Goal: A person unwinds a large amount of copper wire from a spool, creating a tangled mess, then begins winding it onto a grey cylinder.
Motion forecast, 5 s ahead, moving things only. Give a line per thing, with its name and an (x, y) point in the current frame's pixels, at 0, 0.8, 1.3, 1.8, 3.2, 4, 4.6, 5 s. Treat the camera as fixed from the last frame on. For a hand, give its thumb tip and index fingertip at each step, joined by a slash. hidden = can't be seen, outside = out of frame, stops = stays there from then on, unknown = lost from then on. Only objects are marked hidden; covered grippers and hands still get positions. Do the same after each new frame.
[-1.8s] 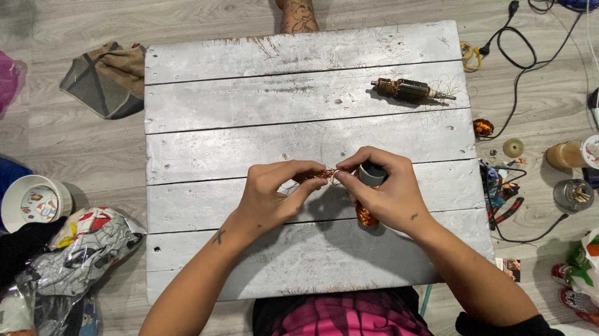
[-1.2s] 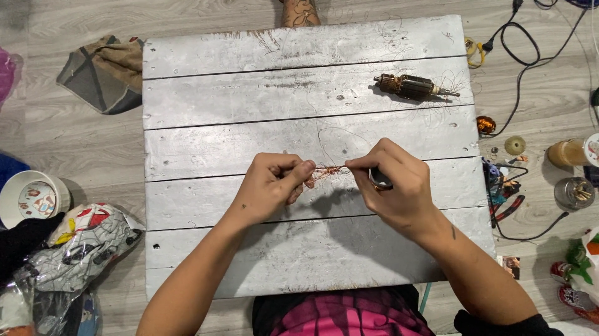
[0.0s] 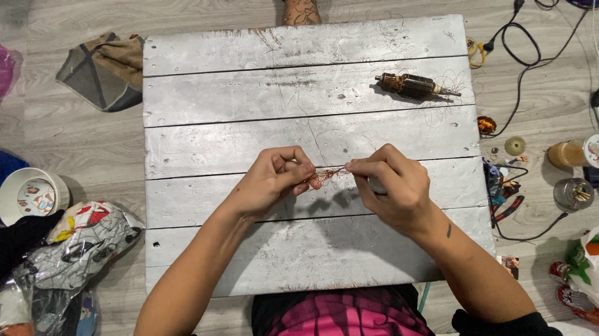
grey cylinder wound with copper wire: (377, 185) (379, 173) (378, 185) (372, 177) (358, 190) (367, 180) stops
tangled bunch of copper wire: (327, 175) (333, 166) (328, 174) (328, 162) (321, 171) (320, 164) (323, 152) (323, 149)
left hand: (313, 166)/(313, 174) (322, 171)/(324, 169) (317, 170)/(320, 180) (324, 173)/(323, 170) (319, 169)/(317, 175) (294, 144)/(311, 161) (316, 159)/(308, 155) (320, 153)/(317, 143)
right hand: (358, 161)/(349, 167) (350, 160)/(345, 163) (358, 156)/(348, 165) (354, 154)/(346, 161) (340, 166)/(332, 173) (350, 158)/(342, 164) (352, 153)/(344, 160) (346, 158)/(338, 164)

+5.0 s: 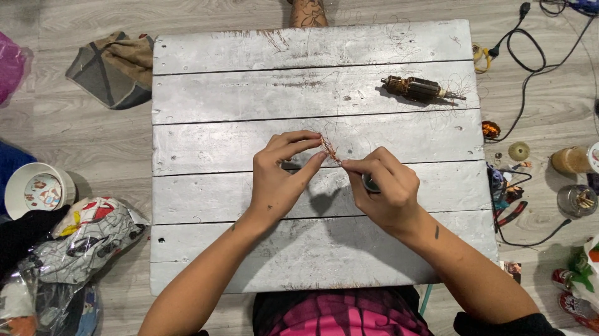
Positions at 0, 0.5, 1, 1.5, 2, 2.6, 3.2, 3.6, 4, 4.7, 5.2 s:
grey cylinder wound with copper wire: (371, 184) (373, 181) (375, 176) (379, 176) (381, 173) (374, 181) (375, 182) (380, 184) (379, 187) (379, 186) (384, 184)
tangled bunch of copper wire: (329, 150) (330, 156) (327, 161) (329, 167) (333, 162) (329, 170) (323, 172) stops
left hand: (326, 154)/(323, 143) (320, 152)/(322, 154) (305, 148)/(310, 152) (311, 152)/(316, 155) (325, 174)/(324, 169) (318, 176)/(324, 173) (313, 182)/(319, 166) (299, 166)/(310, 160) (307, 164)/(312, 162) (306, 164)/(315, 161) (306, 175)/(316, 169)

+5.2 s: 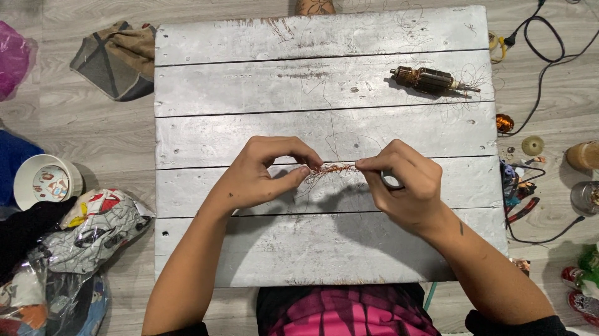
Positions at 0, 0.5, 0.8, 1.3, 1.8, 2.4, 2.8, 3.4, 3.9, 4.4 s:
grey cylinder wound with copper wire: (391, 181) (391, 180) (389, 182) (395, 189) (393, 191) (381, 189) (390, 177) (387, 177) (391, 171) (380, 177)
left hand: (311, 171)/(321, 165) (311, 172)/(318, 173) (319, 172)/(315, 171) (317, 178)/(314, 161) (317, 170)/(315, 170) (311, 160)/(321, 158) (335, 172)/(335, 172) (335, 174)/(339, 165) (330, 167)/(338, 161) (346, 176)/(348, 165)
right hand: (363, 157)/(360, 169) (361, 162)/(355, 171) (359, 165)/(354, 172) (364, 166)/(359, 176) (363, 169)/(359, 180) (358, 169)/(353, 176) (361, 162)/(355, 167) (353, 159)/(349, 155) (371, 160)/(364, 155) (362, 167)/(367, 168)

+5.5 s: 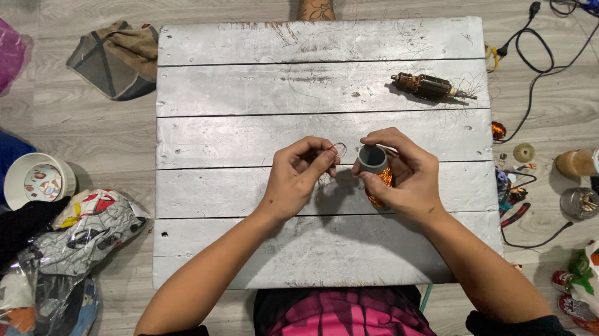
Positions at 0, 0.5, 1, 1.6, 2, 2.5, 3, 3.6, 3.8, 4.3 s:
grey cylinder wound with copper wire: (376, 175) (372, 171) (368, 176) (372, 178) (380, 178) (380, 176) (388, 176) stops
tangled bunch of copper wire: (329, 166) (326, 164) (335, 174) (337, 174) (339, 172) (343, 176) (343, 187) (348, 177) (348, 174) (350, 169)
left hand: (331, 154)/(335, 153) (333, 153)/(335, 149) (341, 168)/(348, 165) (343, 179)/(353, 162) (341, 182)/(350, 156) (342, 184)/(344, 153) (347, 189)/(359, 188) (344, 179)/(349, 178) (342, 173)/(345, 171) (340, 166)/(342, 166)
right hand: (359, 175)/(365, 144) (356, 187)/(369, 146) (358, 183)/(364, 148) (367, 173)/(364, 146) (359, 176)/(360, 147) (356, 181)/(358, 161) (360, 181)/(365, 173) (364, 174)/(369, 168) (362, 170)/(367, 168) (360, 166)/(362, 168)

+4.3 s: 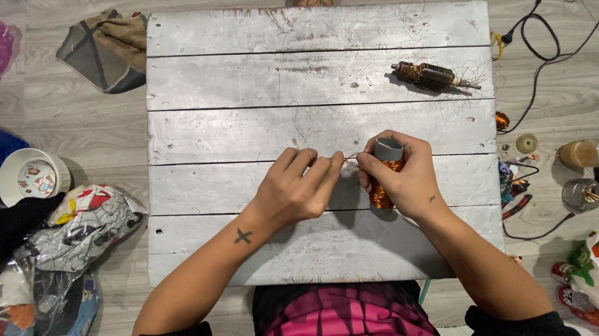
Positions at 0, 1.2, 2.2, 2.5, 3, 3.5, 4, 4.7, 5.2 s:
tangled bunch of copper wire: (347, 161) (336, 179) (336, 173) (344, 169) (346, 164) (341, 179) (333, 175) (336, 174) (339, 173)
left hand: (336, 158)/(339, 158) (347, 185)/(349, 176) (341, 180)/(343, 170) (344, 169)/(346, 167) (341, 160)/(342, 162) (339, 185)/(345, 181) (339, 186)/(344, 162) (340, 176)/(342, 170) (339, 176)/(341, 174)
right hand: (358, 158)/(360, 160) (363, 173)/(366, 173) (362, 172)/(367, 172) (366, 165)/(370, 165) (364, 160)/(367, 160) (361, 170)/(364, 174) stops

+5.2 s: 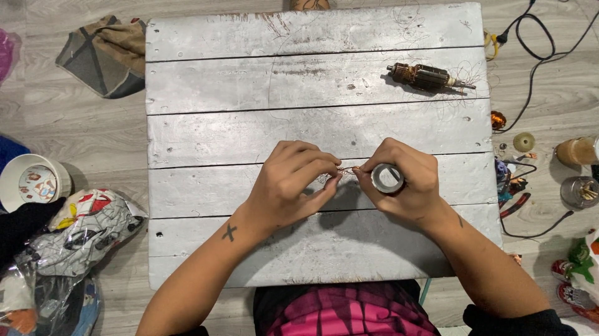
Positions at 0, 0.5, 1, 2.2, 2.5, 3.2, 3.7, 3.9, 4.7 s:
grey cylinder wound with copper wire: (387, 178) (388, 178) (385, 177) (383, 181) (384, 180) (378, 172) (381, 180) (386, 185) (375, 187)
tangled bunch of copper wire: (336, 174) (329, 171) (329, 172) (331, 176) (336, 171) (332, 174) (337, 176) (335, 176) (334, 193)
left hand: (336, 177)/(338, 175) (338, 175)/(343, 163) (338, 174)/(341, 165) (326, 181)/(324, 181) (332, 172)/(333, 174) (340, 175)/(342, 173) (335, 171)/(338, 178) (333, 170)/(335, 178) (333, 191)/(329, 199)
right hand: (358, 167)/(361, 173) (358, 166)/(360, 172) (356, 167)/(359, 173) (355, 172)/(360, 179) (356, 170)/(361, 177) (348, 180)/(353, 169) (349, 189)/(363, 184) (349, 203)/(366, 193) (351, 198)/(355, 194)

